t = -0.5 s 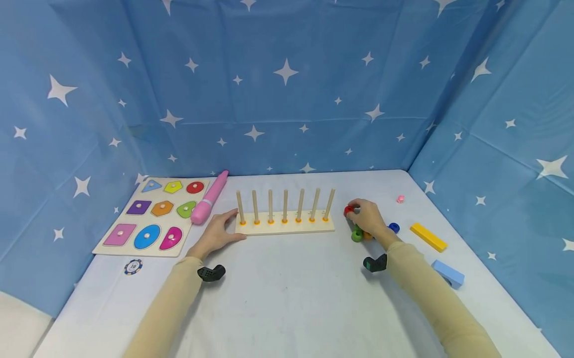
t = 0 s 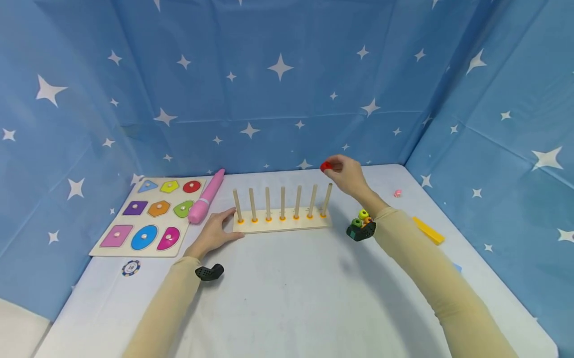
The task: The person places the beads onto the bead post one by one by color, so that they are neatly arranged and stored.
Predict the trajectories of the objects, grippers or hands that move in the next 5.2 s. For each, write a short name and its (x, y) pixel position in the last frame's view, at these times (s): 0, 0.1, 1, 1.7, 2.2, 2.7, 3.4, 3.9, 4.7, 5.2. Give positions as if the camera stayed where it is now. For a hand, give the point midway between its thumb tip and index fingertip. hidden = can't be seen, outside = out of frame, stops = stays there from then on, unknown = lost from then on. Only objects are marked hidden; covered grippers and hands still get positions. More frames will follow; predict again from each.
red bead: (326, 166) (309, 165) (234, 190) (240, 219) stops
yellow bead: (363, 213) (363, 213) (363, 213) (363, 213) (363, 213) (363, 213) (366, 207) (348, 172) (259, 182) (250, 187)
right hand: (329, 167) (312, 166) (236, 188) (272, 167) (342, 171) (374, 200) (370, 205) (355, 169) (262, 180) (252, 186)

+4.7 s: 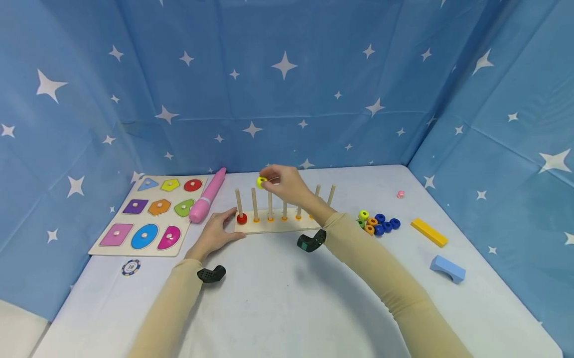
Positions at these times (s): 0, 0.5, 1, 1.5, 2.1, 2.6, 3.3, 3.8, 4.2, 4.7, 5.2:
yellow bead: (262, 182) (253, 187) (256, 219) stops
yellow bead: (363, 215) (363, 215) (363, 215) (363, 215) (363, 215) (363, 215) (362, 211) (356, 179) (313, 167) (259, 182) (256, 214)
right hand: (265, 180) (255, 186) (256, 184) (303, 156) (362, 183) (368, 208) (366, 208) (361, 175) (319, 163) (263, 179) (254, 184)

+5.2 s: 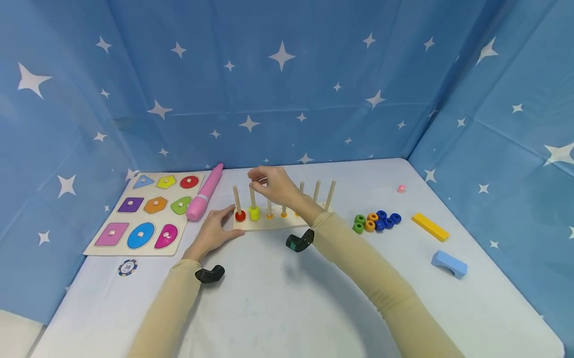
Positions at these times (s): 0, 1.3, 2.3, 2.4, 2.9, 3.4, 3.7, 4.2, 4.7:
green bead: (360, 219) (360, 219) (359, 219) (359, 218) (356, 189) (309, 169) (275, 180) (268, 198) (269, 215)
right hand: (252, 181) (357, 182) (364, 216) (364, 215) (362, 185) (315, 166) (280, 175) (272, 177) (302, 164)

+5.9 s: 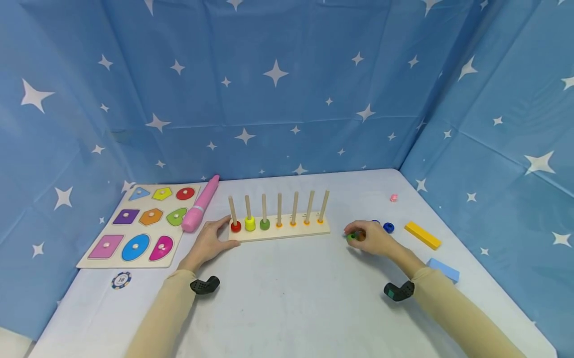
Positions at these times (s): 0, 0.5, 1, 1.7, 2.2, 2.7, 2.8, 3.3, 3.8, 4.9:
green bead: (352, 237) (350, 231) (345, 192) (283, 185) (263, 192) (263, 193) (264, 193) (263, 193) (265, 218) (265, 218)
right hand: (352, 237) (353, 227) (350, 188) (286, 182) (264, 188) (265, 187) (265, 188) (265, 188) (271, 184) (362, 226)

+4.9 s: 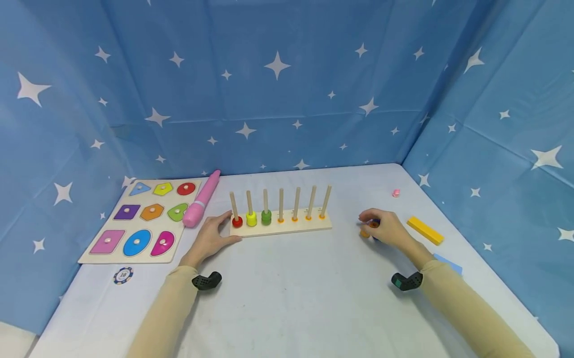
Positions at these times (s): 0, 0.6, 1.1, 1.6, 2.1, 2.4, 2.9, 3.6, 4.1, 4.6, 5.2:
orange bead: (365, 233) (364, 229) (348, 195) (311, 177) (282, 187) (281, 218) stops
right hand: (365, 222) (364, 228) (350, 193) (313, 174) (282, 184) (282, 185) (290, 180) (351, 184) (374, 216) (375, 223) (370, 225)

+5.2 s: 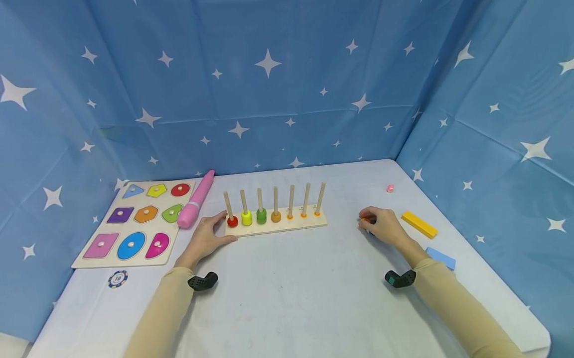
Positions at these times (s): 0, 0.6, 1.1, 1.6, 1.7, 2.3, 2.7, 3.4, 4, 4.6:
orange bead: (363, 222) (357, 197) (306, 172) (276, 185) (275, 186) (276, 211) stops
right hand: (364, 221) (359, 192) (308, 170) (275, 183) (275, 184) (284, 177) (316, 168) (366, 183) (394, 209) (392, 211)

